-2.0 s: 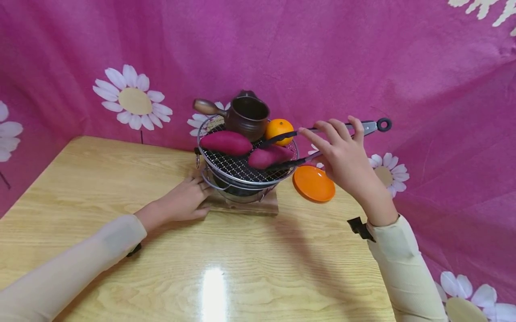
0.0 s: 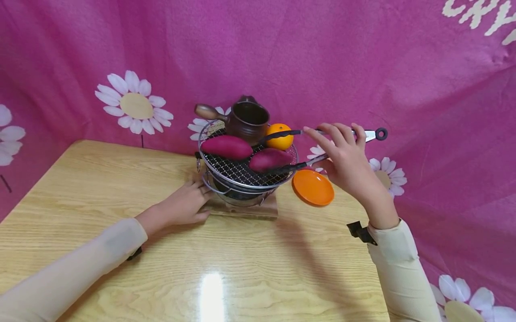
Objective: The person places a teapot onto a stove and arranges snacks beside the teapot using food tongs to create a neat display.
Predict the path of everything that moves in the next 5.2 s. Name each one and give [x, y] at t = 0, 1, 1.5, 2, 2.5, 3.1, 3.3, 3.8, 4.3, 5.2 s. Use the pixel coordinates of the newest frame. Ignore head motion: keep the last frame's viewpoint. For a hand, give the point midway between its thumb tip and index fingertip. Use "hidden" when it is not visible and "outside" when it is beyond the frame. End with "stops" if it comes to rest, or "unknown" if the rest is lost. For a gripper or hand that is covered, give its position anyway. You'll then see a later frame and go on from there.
black and silver food tongs: [321, 147] [357, 164] [339, 187] [324, 202] [319, 207] [317, 209] [317, 209] [315, 210] [316, 212] [315, 215]
right hand: [311, 147] [351, 165] [335, 186] [320, 199] [315, 204] [313, 206] [313, 206] [313, 208] [314, 210] [312, 214]

